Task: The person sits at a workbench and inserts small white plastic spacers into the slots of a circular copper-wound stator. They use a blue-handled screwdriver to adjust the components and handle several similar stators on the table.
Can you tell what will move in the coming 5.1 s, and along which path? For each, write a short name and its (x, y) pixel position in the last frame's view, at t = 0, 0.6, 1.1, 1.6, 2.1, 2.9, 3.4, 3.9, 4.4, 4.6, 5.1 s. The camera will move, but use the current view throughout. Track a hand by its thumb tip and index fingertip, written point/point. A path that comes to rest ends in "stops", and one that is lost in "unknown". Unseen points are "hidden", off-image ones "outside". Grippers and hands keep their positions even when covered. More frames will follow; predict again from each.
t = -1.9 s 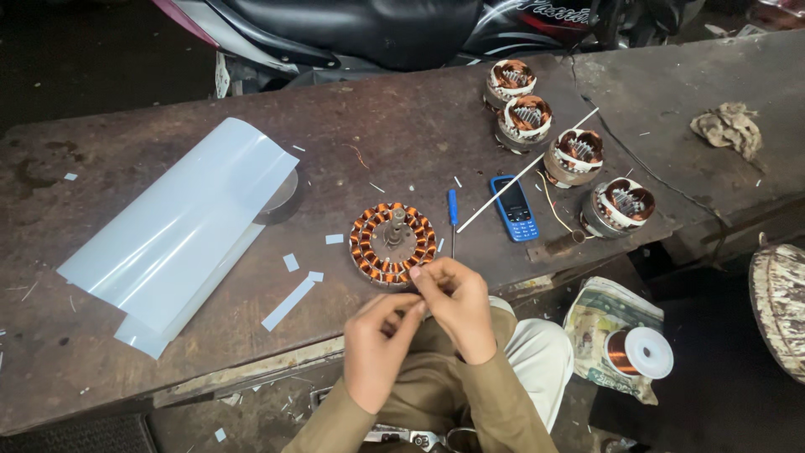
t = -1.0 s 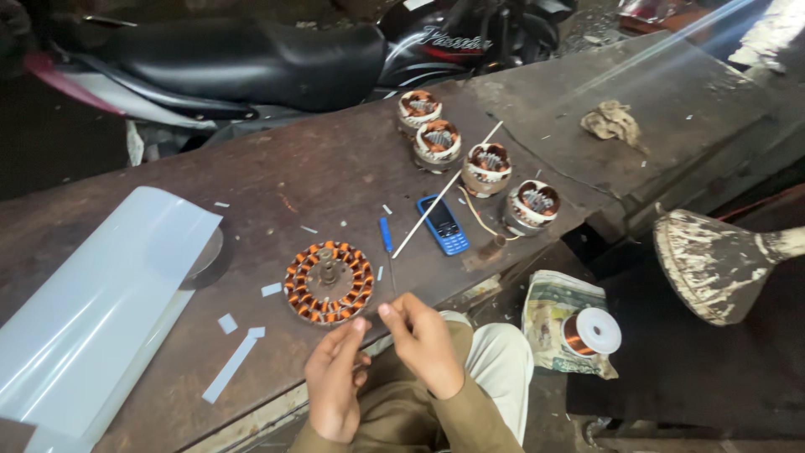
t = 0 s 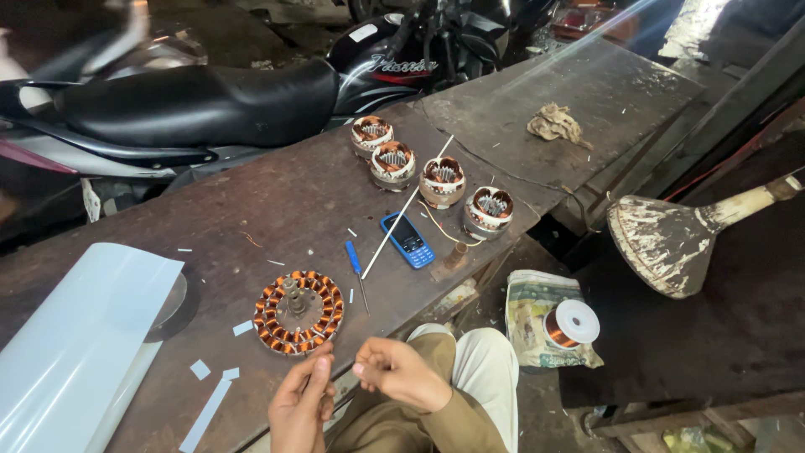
left hand: (321, 368)/(329, 362) (332, 377)/(324, 365) (326, 367)/(333, 359) (314, 372)/(314, 364) (334, 389)/(327, 380) (276, 328)/(279, 327) (342, 355)/(347, 347) (322, 359)/(332, 349) (317, 366)/(325, 353) (322, 370)/(329, 357) (340, 364)/(335, 353)
right hand: (354, 370)/(357, 373) (325, 341)/(331, 352) (339, 371)/(351, 385) (346, 338)/(351, 355) (331, 360)/(332, 367) (332, 294)/(344, 300) (330, 373)/(314, 362) (305, 335)/(322, 328) (300, 359)/(302, 332) (330, 327)/(339, 327) (341, 342)/(345, 348)

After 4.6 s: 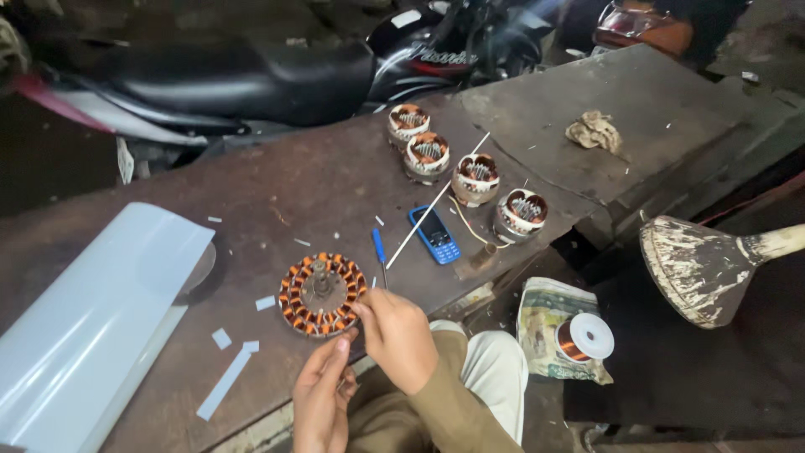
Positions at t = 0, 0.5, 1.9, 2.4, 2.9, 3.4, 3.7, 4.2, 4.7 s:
left hand: (341, 348)/(348, 337) (358, 345)/(353, 333) (349, 349)/(352, 339) (348, 352)/(351, 342) (343, 353)/(338, 343) (353, 360)/(347, 348) (346, 354)/(346, 346) (337, 353)/(332, 340) (283, 270)/(279, 256)
right hand: (357, 308)/(365, 309) (363, 324)/(366, 330) (358, 337)/(360, 349) (370, 335)/(376, 352) (369, 323)/(370, 340) (357, 339)/(355, 348) (370, 334)/(368, 349) (362, 309)/(354, 325) (403, 301)/(397, 307)

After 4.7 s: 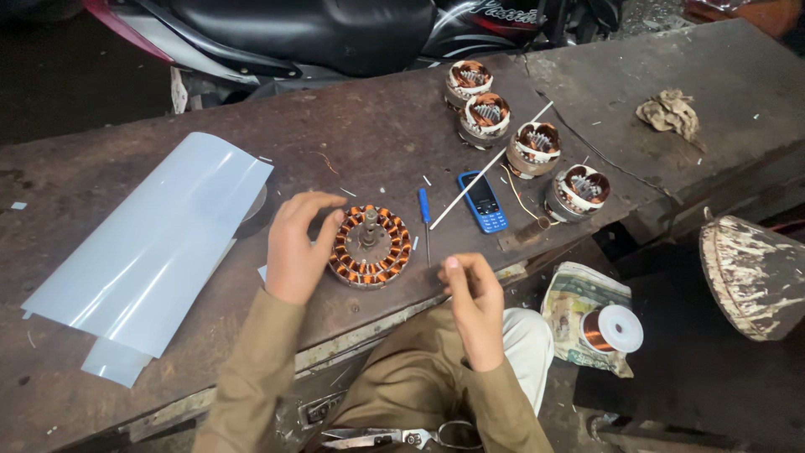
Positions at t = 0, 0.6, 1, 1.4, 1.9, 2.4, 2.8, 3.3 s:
left hand: (340, 218)/(338, 203) (364, 258)/(362, 222) (359, 253)/(374, 213) (363, 254)/(402, 224) (373, 245)/(397, 218) (361, 246)/(390, 208) (356, 275)/(356, 257) (384, 272)/(386, 265)
right hand: (451, 263)/(443, 269) (402, 288)/(383, 265) (406, 295)/(387, 258) (416, 272)/(409, 232) (415, 262)/(408, 224) (389, 280)/(399, 239) (391, 265)/(397, 269) (397, 252)/(401, 250)

